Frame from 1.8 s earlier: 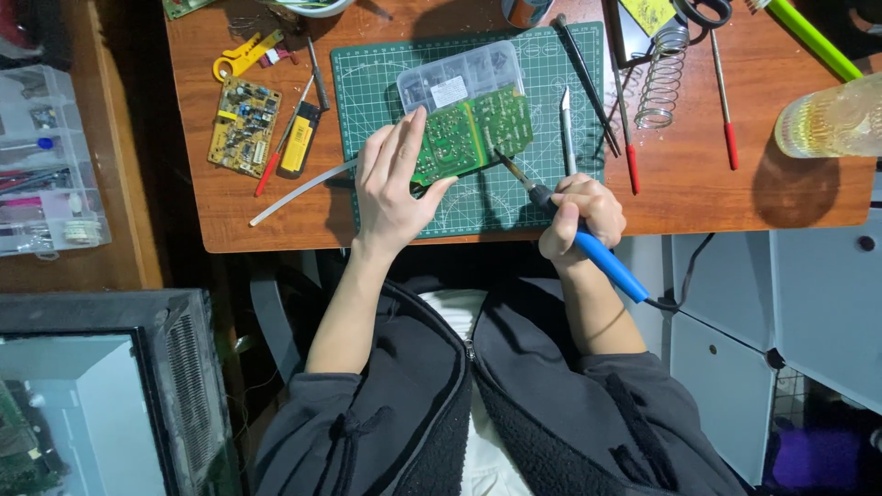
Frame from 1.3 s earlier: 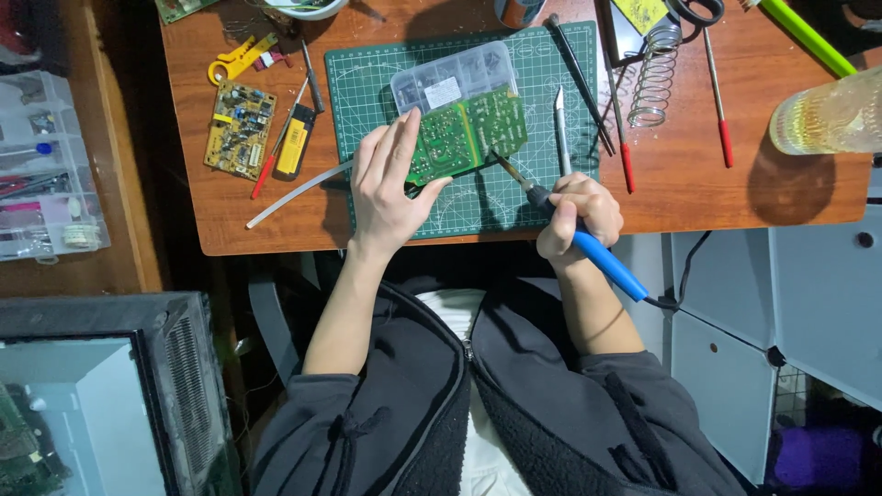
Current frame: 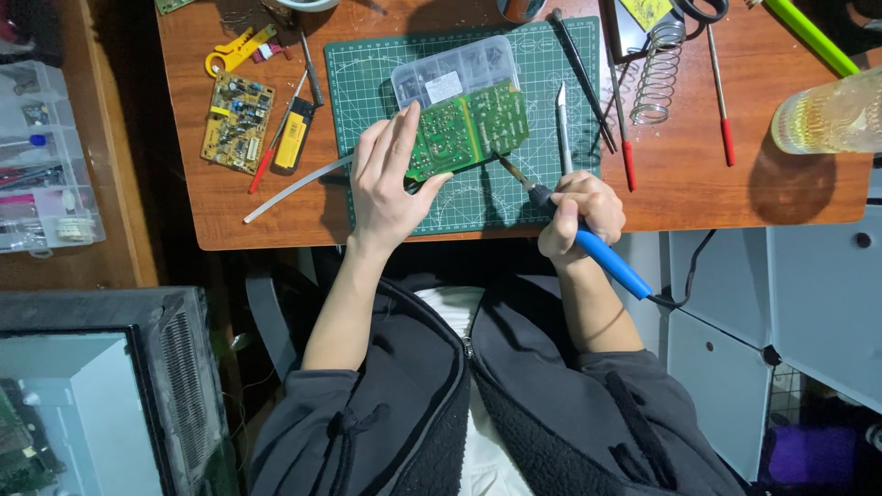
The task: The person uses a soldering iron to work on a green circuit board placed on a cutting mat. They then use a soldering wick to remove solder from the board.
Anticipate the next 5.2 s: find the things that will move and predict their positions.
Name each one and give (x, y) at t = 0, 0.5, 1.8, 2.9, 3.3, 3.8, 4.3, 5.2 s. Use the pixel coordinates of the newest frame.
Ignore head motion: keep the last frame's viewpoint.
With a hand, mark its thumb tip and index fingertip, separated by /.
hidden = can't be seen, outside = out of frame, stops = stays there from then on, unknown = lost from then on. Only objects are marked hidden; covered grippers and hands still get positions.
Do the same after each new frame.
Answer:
blue-handled soldering iron: (573, 230) (567, 215) (568, 213) (569, 222) stops
left hand: (453, 168)/(417, 106) (453, 169)/(427, 111) (451, 166)/(436, 120) (451, 167)/(438, 123) (449, 167)/(441, 124) (449, 168)/(441, 125) (450, 166)/(445, 129) (451, 164)/(447, 131)

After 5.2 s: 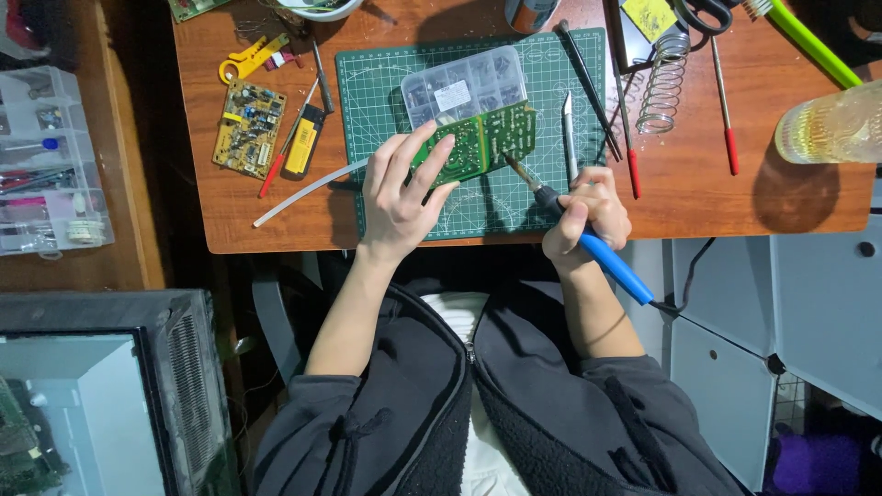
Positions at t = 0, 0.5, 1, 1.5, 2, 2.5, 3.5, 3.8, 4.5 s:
right hand: (575, 203)/(558, 200) (570, 199)/(555, 200) (571, 202)/(554, 204) (571, 203)/(555, 203) (568, 204)/(554, 204) (565, 208)/(551, 205) (566, 200)/(555, 197) (564, 196)/(553, 195) (556, 206)/(545, 202)

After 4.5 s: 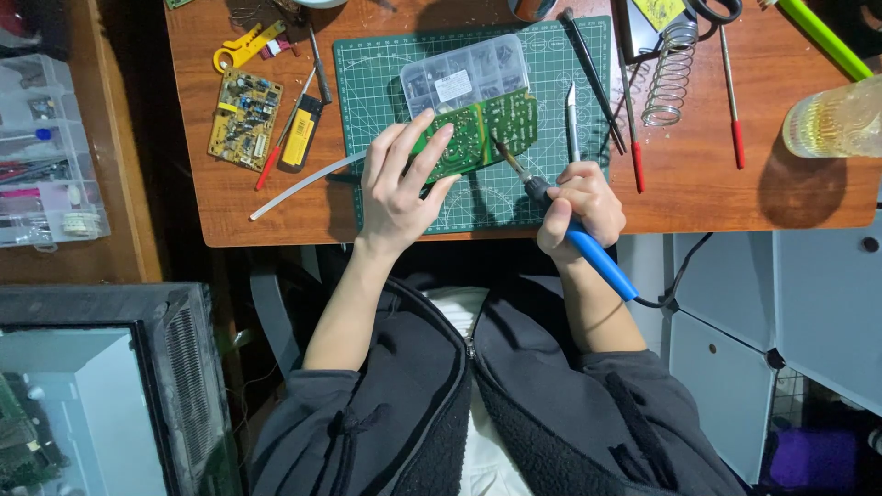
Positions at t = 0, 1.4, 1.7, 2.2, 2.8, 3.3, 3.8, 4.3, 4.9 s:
blue-handled soldering iron: (565, 223) (587, 235) (580, 233) (580, 234) (577, 229) (596, 232) (590, 223) (590, 226) (597, 219)
left hand: (459, 166)/(453, 129) (464, 171)/(440, 115) (463, 172)/(442, 115) (463, 172)/(437, 113) (464, 173)/(437, 112) (463, 172)/(433, 111) (464, 173)/(436, 112) (463, 172)/(448, 120) (462, 171)/(447, 120)
right hand: (559, 199)/(548, 195) (580, 208)/(566, 208) (572, 205)/(559, 206) (571, 205)/(559, 206) (576, 201)/(563, 203) (591, 203)/(576, 208) (590, 195)/(574, 201) (592, 197)/(576, 203) (601, 192)/(582, 194)

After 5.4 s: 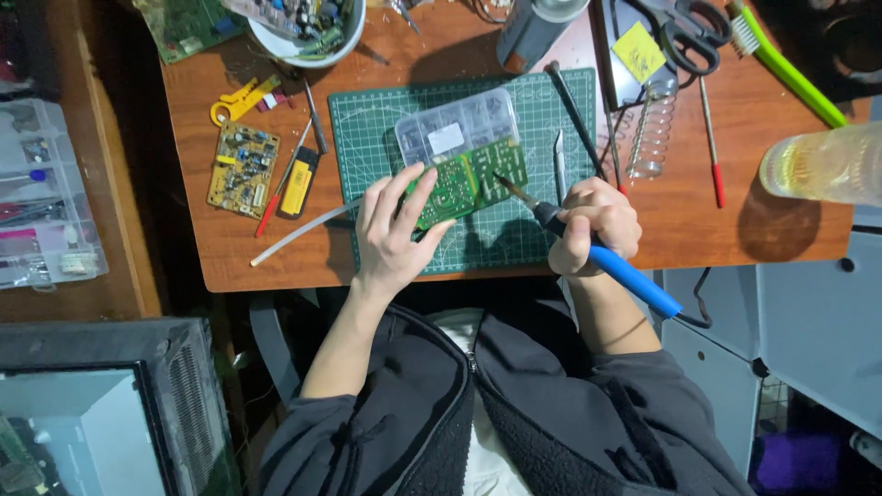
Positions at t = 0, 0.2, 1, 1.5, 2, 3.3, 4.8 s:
blue-handled soldering iron: (586, 245) (576, 245) (574, 256) (571, 255) (572, 257) (568, 261) (576, 250)
right hand: (571, 218)/(561, 226) (564, 217)/(555, 227) (563, 235)/(557, 232) (561, 230)/(554, 231) (561, 232)/(554, 232) (555, 235)/(548, 236) (570, 221)/(561, 226)

